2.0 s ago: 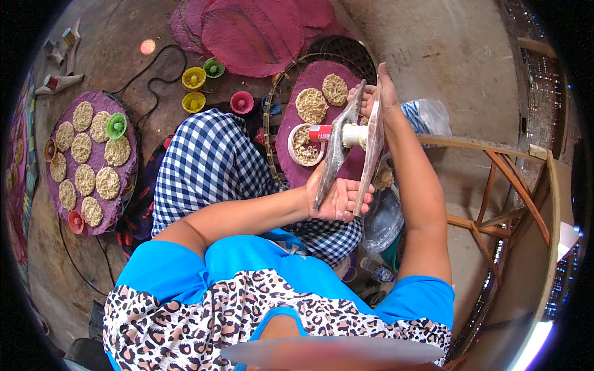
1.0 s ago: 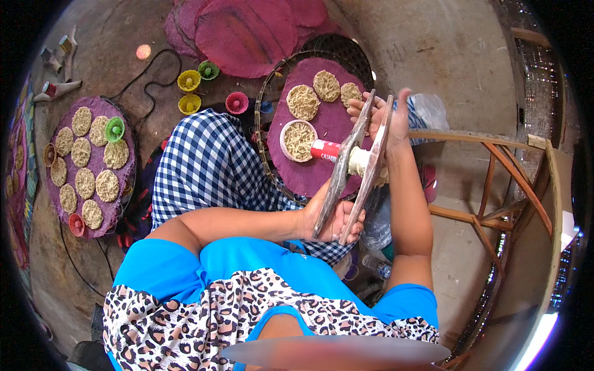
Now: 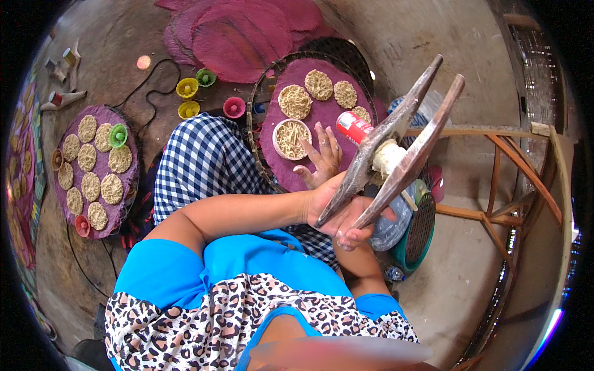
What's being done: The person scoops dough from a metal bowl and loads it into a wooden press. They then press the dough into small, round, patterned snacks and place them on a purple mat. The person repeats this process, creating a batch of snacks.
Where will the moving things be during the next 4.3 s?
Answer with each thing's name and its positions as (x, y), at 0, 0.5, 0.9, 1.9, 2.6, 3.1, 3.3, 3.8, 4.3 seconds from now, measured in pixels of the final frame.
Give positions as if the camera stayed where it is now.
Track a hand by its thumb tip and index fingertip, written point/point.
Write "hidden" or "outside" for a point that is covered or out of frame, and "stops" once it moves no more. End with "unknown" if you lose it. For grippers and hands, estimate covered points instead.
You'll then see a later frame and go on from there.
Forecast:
wooden press half with red can: (376, 142) (385, 166) (386, 179) (388, 185) (393, 197) (392, 205) (390, 204) (345, 180) (344, 175)
wooden press plunger: (410, 162) (414, 189) (412, 203) (411, 208) (413, 224) (409, 232) (404, 233) (368, 183) (363, 174)
pale pink ring mold: (291, 139) (294, 137) (297, 139) (295, 137) (298, 138) (325, 163) (317, 163) stops
left hand: (362, 165)/(398, 219) (366, 182)/(392, 241) (365, 191)/(384, 251) (365, 193)/(381, 253) (368, 199)/(379, 261) (365, 204)/(377, 266) (363, 205)/(375, 266) (353, 202)/(367, 227) (358, 197)/(364, 214)
right hand: (292, 171)/(299, 141) (281, 163)/(323, 118) (284, 163)/(326, 121) (289, 172)/(301, 148) (285, 155)/(333, 118) (310, 174)/(357, 146) (317, 177)/(351, 150) (370, 125)/(365, 121) (348, 112)/(355, 120)

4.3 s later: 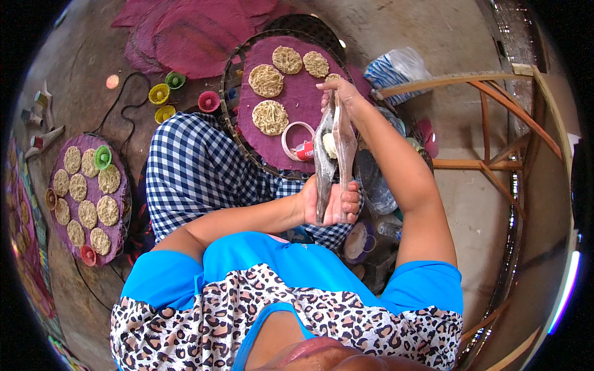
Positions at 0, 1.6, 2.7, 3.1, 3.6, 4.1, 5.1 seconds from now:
wooden press half with red can: (323, 148) (305, 115) (177, 66) (178, 67) (183, 64) stops
wooden press plunger: (343, 144) (319, 111) (189, 58) (189, 59) (194, 56) stops
pale pink ring mold: (300, 141) (300, 141) (300, 141) (300, 141) (300, 141) (300, 140) (312, 117)
left hand: (340, 169)/(348, 186) (319, 146)/(307, 164) (202, 75)/(201, 92) (204, 78)/(202, 95) stops
right hand: (318, 83)/(327, 89) (323, 128)/(319, 114) (306, 172)/(319, 146) (304, 173)/(315, 151) (306, 167)/(314, 147) (301, 158)/(320, 134) (298, 133)/(345, 99)

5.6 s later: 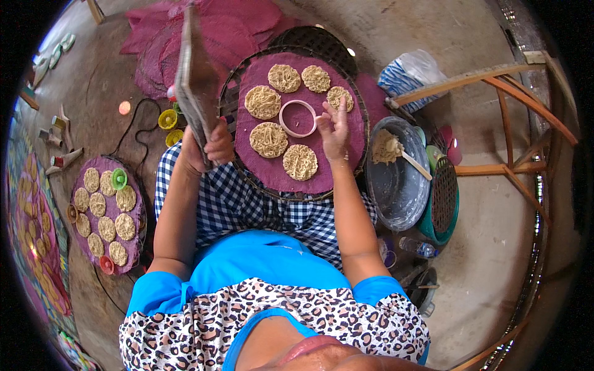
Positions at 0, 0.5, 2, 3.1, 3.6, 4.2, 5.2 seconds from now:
wooden press half with red can: (187, 93) (374, 176) (378, 105) (392, 151) (385, 218) (365, 85) (431, 163)
wooden press plunger: (200, 83) (375, 191) (398, 160) (401, 147) (416, 160) (393, 120) (420, 194)
left hand: (210, 114)/(212, 139) (329, 180)/(328, 158) (394, 125)/(394, 111) (416, 163)/(417, 147) (395, 194)/(403, 188) (394, 109)/(388, 97) (439, 174)/(441, 147)
right hand: (315, 118)/(343, 96) (427, 161)/(402, 148) (400, 181)/(376, 190) (373, 160)/(379, 145) (422, 151)/(414, 155) (396, 180)/(392, 166) (448, 221)/(460, 162)

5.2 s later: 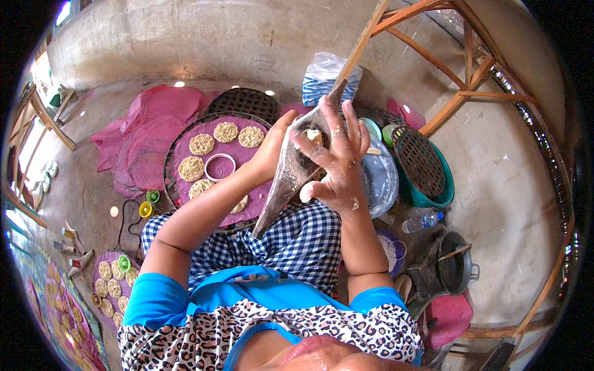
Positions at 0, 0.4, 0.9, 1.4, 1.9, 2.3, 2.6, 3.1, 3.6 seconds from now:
wooden press half with red can: (304, 148) (301, 150) (280, 111) (266, 147) (255, 170) (232, 147) (215, 162) (209, 168) (209, 153)
wooden press plunger: (311, 181) (311, 176) (303, 205) (314, 180) (266, 176) (249, 145) (225, 152) (216, 157) (215, 146)
left hand: (317, 153)/(310, 128) (313, 157)/(309, 128) (296, 127)/(312, 116) (260, 160)/(263, 146) (246, 176)/(251, 166) (231, 168)/(265, 191) (226, 169)/(227, 177) (211, 170)/(209, 177) (220, 164)/(221, 173)
right hand: (299, 192)/(300, 132) (317, 185)/(315, 131) (324, 170)/(288, 167) (324, 147)/(334, 128) (261, 123)/(264, 107) (237, 76)/(231, 86) (201, 122)/(206, 125) (191, 137)/(205, 132) (192, 122)/(198, 119)

